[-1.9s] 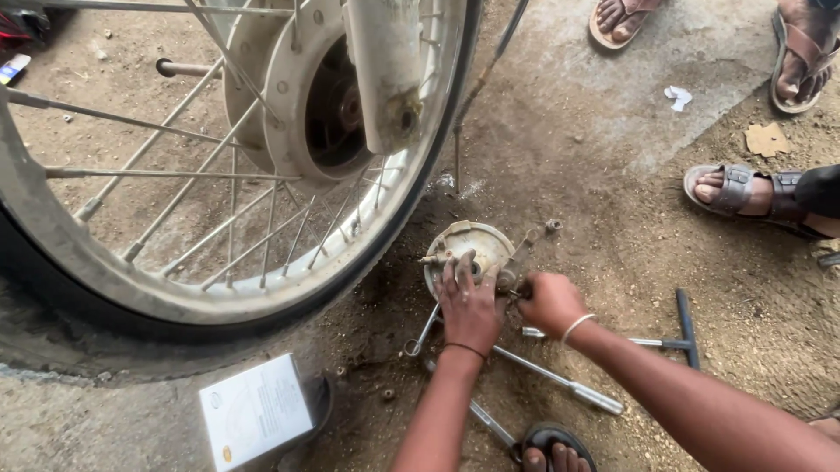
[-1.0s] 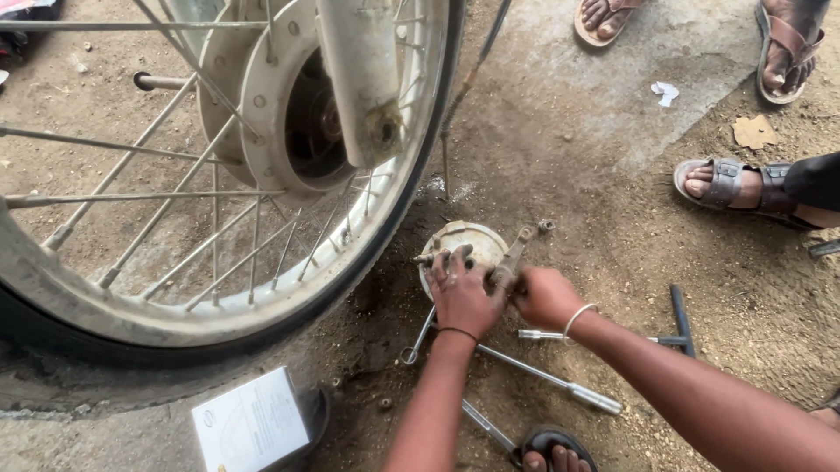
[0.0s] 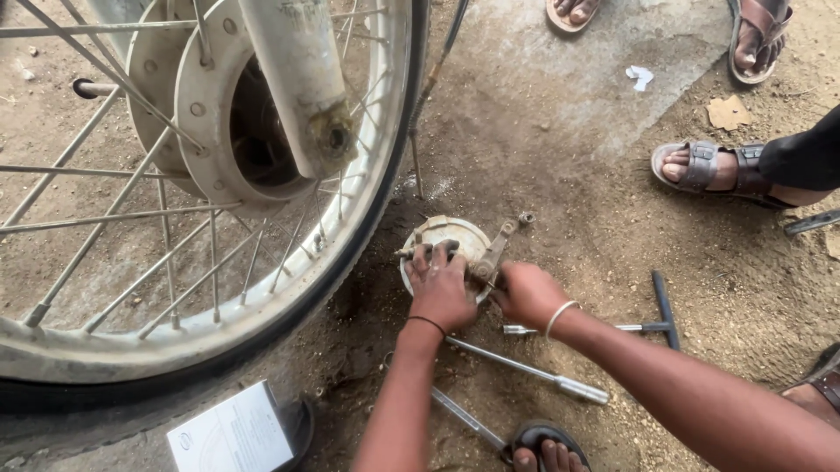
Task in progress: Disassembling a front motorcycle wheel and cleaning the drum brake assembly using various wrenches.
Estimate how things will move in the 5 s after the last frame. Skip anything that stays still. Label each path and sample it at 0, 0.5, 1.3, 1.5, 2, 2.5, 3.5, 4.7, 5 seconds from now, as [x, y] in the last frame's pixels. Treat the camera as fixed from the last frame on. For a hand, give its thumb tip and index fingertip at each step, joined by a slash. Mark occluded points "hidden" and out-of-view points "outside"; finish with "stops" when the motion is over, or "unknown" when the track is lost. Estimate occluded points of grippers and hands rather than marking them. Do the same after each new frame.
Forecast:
round drum brake panel with lever arm: [446, 256] [445, 254] [443, 276] [443, 276] [443, 276] [454, 265] [459, 268] [450, 278] [448, 285]
all-metal T-handle socket wrench: [520, 366] [520, 366] [520, 366] [471, 355] [489, 357] [579, 377] [666, 342] [688, 310] [600, 337]
small thin bolt: [488, 281] [485, 280] [419, 302] [402, 307] [358, 322] [361, 324] [368, 329] stops
left hand: [471, 289]/[464, 276] [463, 294]/[462, 272] [387, 284]/[384, 276] [390, 307]/[384, 295] [364, 333]/[349, 330] [421, 261]/[421, 269] [400, 265]/[419, 268] [397, 274]/[414, 281] [397, 277]/[416, 286]
right hand: [494, 294]/[501, 292] [498, 295]/[503, 296] [443, 362]/[439, 339] [491, 363]/[488, 354] [539, 380]/[540, 370] [626, 425]/[637, 427] [647, 398]/[628, 401] [638, 399]/[635, 394] [636, 396]/[632, 395]

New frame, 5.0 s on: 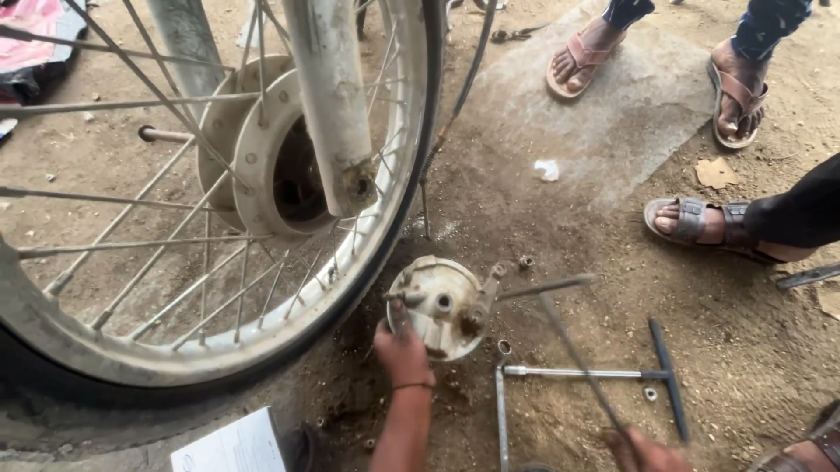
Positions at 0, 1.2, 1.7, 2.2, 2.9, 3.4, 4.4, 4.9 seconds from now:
round drum brake panel with lever arm: [438, 307] [436, 308] [432, 314] [428, 312] [435, 289] [432, 304] [434, 303] [439, 303]
all-metal T-handle socket wrench: [587, 371] [551, 373] [539, 369] [534, 355] [571, 362] [550, 362] [534, 388] [537, 384]
left hand: [394, 302]/[411, 313] [391, 306]/[405, 316] [392, 309]/[405, 317] [419, 314]/[395, 310] [468, 302]/[447, 302] [470, 343]/[445, 324] [472, 347]/[456, 337] [476, 335]/[458, 327]
right hand: [621, 430]/[618, 430] [587, 433]/[590, 439] [572, 425]/[582, 444] [566, 413]/[567, 427] [590, 425]/[591, 436] [578, 420]/[581, 428] [574, 445]/[582, 457] [582, 443]/[592, 455]

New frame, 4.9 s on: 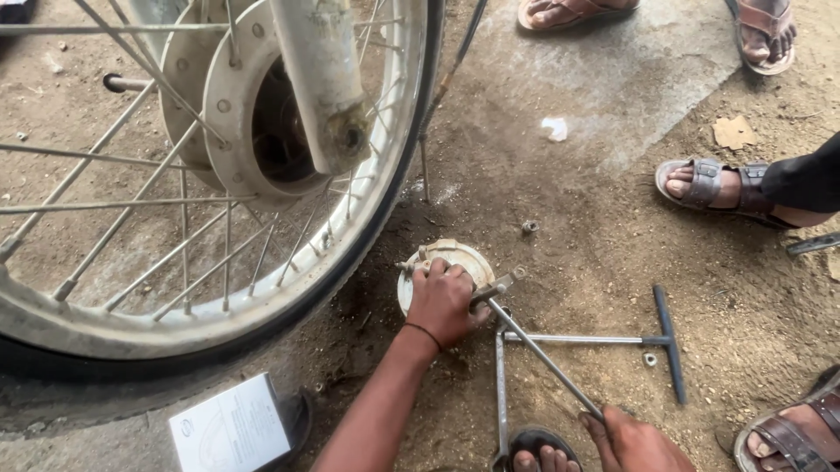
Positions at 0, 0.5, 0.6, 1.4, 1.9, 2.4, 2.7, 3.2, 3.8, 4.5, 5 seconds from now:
round drum brake panel with lever arm: [446, 279] [458, 282] [454, 284] [511, 270] [462, 294] [473, 299] [457, 278] [418, 271] [457, 282] [454, 220] [493, 212]
all-metal T-handle socket wrench: [546, 361] [562, 351] [564, 346] [709, 295] [628, 213] [691, 208] [639, 219] [598, 261] [659, 225] [625, 289] [680, 285]
left hand: [484, 312]/[466, 304] [445, 296]/[410, 291] [441, 294]/[407, 298] [485, 277]/[466, 261] [437, 295]/[421, 286] [446, 293]/[430, 289] [443, 275]/[433, 274] [408, 264]/[404, 266] [427, 275]/[421, 267] [419, 233]/[417, 216] [457, 229]/[453, 212]
right hand: [592, 421]/[600, 432] [600, 414]/[612, 425] [598, 413]/[610, 424] [720, 392]/[710, 392] [692, 272]/[699, 287] [748, 266]/[749, 262] [689, 272]/[689, 269] [653, 311]/[655, 308] [701, 296]/[701, 295] [708, 352]/[716, 332] [779, 364]/[788, 326]

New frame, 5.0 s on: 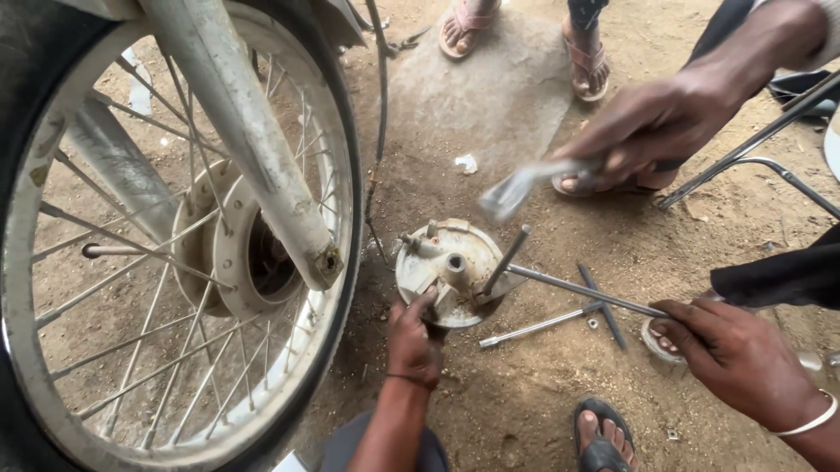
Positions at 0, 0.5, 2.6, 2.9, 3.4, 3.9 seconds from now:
round drum brake panel with lever arm: [451, 273] [444, 280] [436, 284] [438, 285] [442, 290] [441, 292]
all-metal T-handle socket wrench: [591, 292] [576, 299] [534, 295] [528, 296] [528, 308] [528, 309]
left hand: [429, 295]/[422, 279] [423, 300]/[412, 289] [416, 300]/[411, 292] [417, 300]/[411, 290] stops
right hand: [659, 332]/[659, 303] [642, 335]/[646, 307] [642, 346]/[643, 330] [638, 352]/[639, 336] [641, 363]/[642, 346] [641, 370]/[637, 351]

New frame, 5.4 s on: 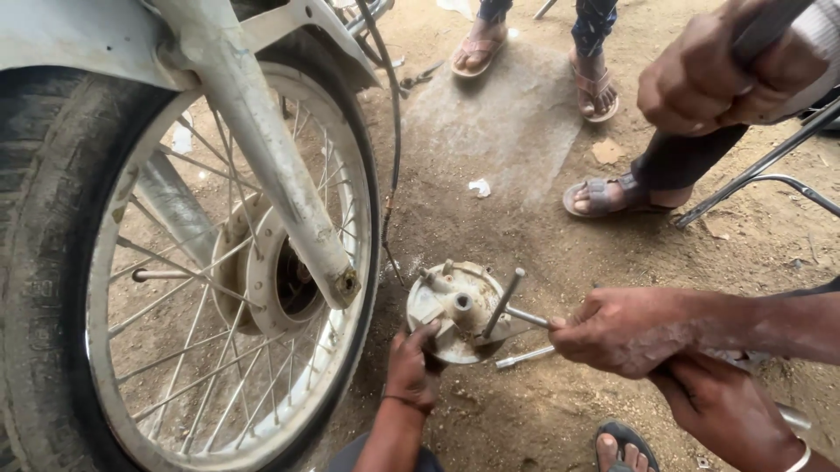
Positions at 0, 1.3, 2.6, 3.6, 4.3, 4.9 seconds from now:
round drum brake panel with lever arm: [458, 312] [457, 321] [454, 307] [441, 299] [449, 299] [452, 303]
all-metal T-handle socket wrench: [543, 323] [538, 331] [549, 320] hidden [654, 370] [651, 378]
left hand: [437, 326]/[428, 308] [436, 327]/[432, 316] [425, 320]/[422, 312] [419, 318]/[414, 300] [423, 318]/[422, 301] [430, 319]/[426, 302]
right hand: [657, 390]/[648, 365] [643, 388]/[636, 366] [646, 379]/[643, 362] [617, 403]/[627, 383] [557, 286]/[535, 289] [539, 309]/[529, 319]

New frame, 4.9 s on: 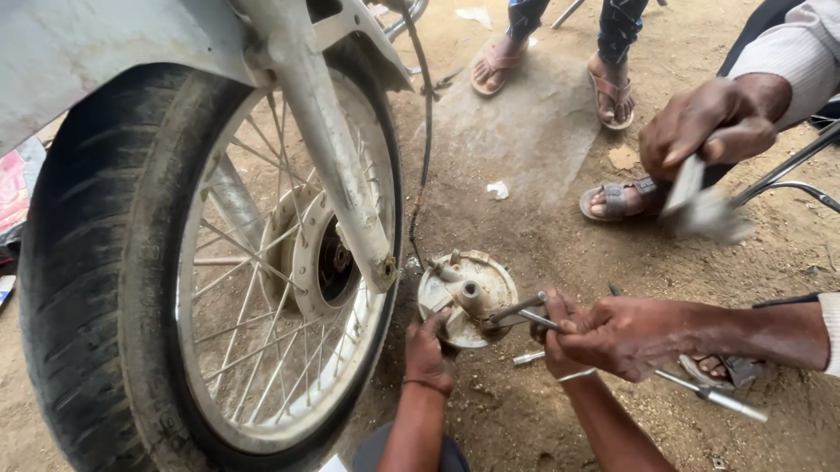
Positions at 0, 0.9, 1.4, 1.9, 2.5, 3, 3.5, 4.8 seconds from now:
all-metal T-handle socket wrench: [656, 372] [652, 355] [658, 367] [655, 367] [659, 379] [659, 374] [656, 370] hidden
left hand: [446, 314]/[442, 298] [444, 295]/[445, 308] [450, 292]/[451, 299] [446, 294]/[448, 300] [450, 294]/[450, 303] [451, 294]/[452, 302] [450, 297]/[450, 299] [452, 283]/[453, 292]

